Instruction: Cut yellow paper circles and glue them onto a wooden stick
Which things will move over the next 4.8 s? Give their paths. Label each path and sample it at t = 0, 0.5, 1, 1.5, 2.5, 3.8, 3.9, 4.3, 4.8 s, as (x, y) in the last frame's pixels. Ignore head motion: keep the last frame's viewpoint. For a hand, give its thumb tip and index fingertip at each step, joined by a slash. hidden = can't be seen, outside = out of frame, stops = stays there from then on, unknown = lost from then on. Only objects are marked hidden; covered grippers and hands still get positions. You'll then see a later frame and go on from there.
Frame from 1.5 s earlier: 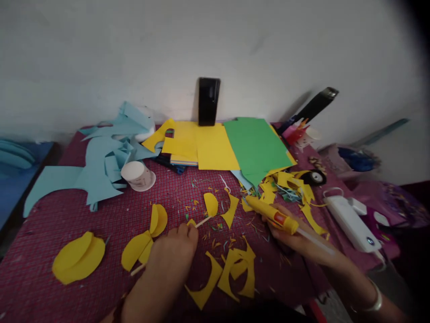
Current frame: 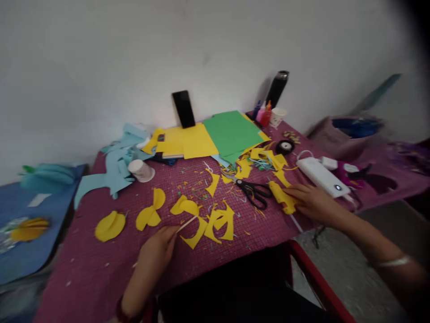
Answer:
wooden stick: (166, 240) (165, 242) (147, 239) (143, 210) (163, 197) (147, 243) (148, 243) (152, 245) (152, 243)
folded yellow paper circle: (191, 208) (191, 208) (192, 207) (192, 204) (191, 198) (195, 207) stops
left hand: (173, 235)/(180, 229) (173, 234)/(182, 229) (157, 235)/(160, 230) (150, 209)/(150, 215) (172, 194)/(170, 203) (160, 231)/(163, 228) stops
right hand: (296, 204)/(280, 193) (203, 208)/(199, 212) (193, 210)/(194, 211) (192, 203)/(190, 204) (185, 195)/(190, 197) (189, 202)/(192, 205) (190, 203)/(192, 205) (187, 203)/(191, 205) (185, 201)/(189, 204)

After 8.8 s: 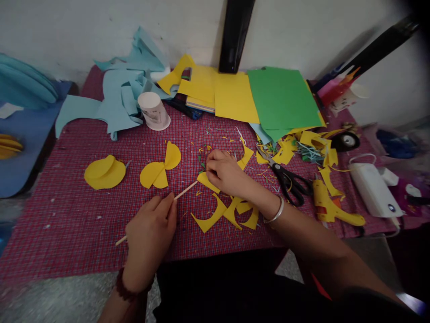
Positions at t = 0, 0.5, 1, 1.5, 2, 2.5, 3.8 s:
wooden stick: (158, 213) (156, 213) (159, 214) (158, 214) (164, 212) (164, 212) (198, 162)
folded yellow paper circle: (209, 181) (209, 182) (209, 182) (208, 181) (208, 182) (207, 182) (210, 168)
left hand: (175, 202)/(174, 196) (175, 203)/(173, 197) (176, 205)/(174, 196) (175, 203)/(174, 196) (180, 203)/(179, 197) (180, 203)/(179, 197) (210, 164)/(200, 175)
right hand: (208, 172)/(210, 177) (208, 172)/(210, 177) (208, 172)/(210, 176) (208, 172)/(210, 176) (207, 172)/(210, 176) (211, 183)/(211, 187) (216, 165)/(215, 165)

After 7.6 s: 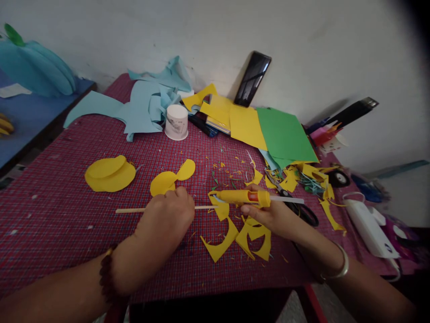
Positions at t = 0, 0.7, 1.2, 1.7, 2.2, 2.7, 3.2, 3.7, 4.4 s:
yellow hot glue gun: (245, 198) (246, 198) (248, 200) (250, 204) (256, 211) (262, 222) (263, 209) (246, 199) (255, 199)
wooden stick: (166, 209) (166, 210) (150, 193) (156, 201) stops
left hand: (177, 202)/(180, 208) (176, 204)/(181, 210) (162, 189)/(165, 196) (173, 194)/(172, 203) stops
right hand: (240, 207)/(237, 197) (241, 208)/(241, 203) (243, 210)/(241, 204) (243, 213)/(245, 212) (249, 222)/(249, 214) (255, 233)/(255, 223) (254, 219)/(255, 212) (239, 209)/(241, 202) (246, 207)/(250, 207)

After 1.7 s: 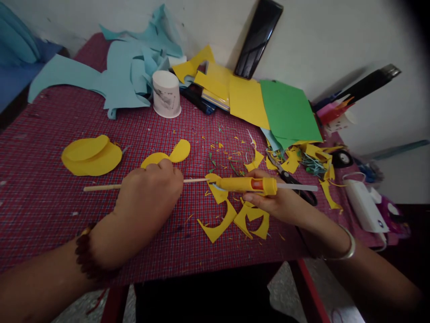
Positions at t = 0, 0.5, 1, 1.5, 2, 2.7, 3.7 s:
yellow hot glue gun: (250, 185) (256, 193) (262, 204) (264, 190) (245, 181) (256, 180) (268, 199)
right hand: (242, 195)/(244, 194) (248, 204)/(248, 195) (254, 214)/(254, 205) (254, 200)/(254, 193) (238, 191)/(240, 184) (246, 189)/(249, 188) (260, 209)/(261, 202)

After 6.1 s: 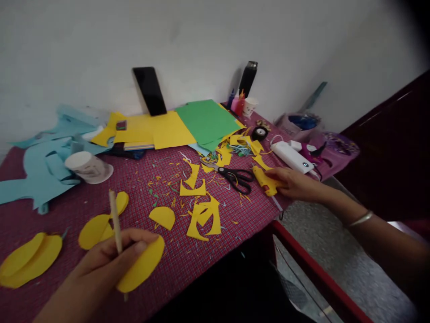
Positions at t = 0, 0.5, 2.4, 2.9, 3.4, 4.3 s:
wooden stick: (119, 242) (177, 252) (93, 239) hidden hidden (80, 260)
folded yellow paper circle: (142, 264) (199, 264) (161, 196) (159, 211) (162, 212) (160, 218)
left hand: (147, 239)/(150, 241) (202, 248)/(203, 248) (108, 224)/(115, 222) unknown
right hand: (281, 189)/(263, 176) (205, 233)/(214, 236) (161, 192)/(172, 196) (157, 201)/(165, 203) (160, 202)/(163, 198) (159, 208)/(160, 205)

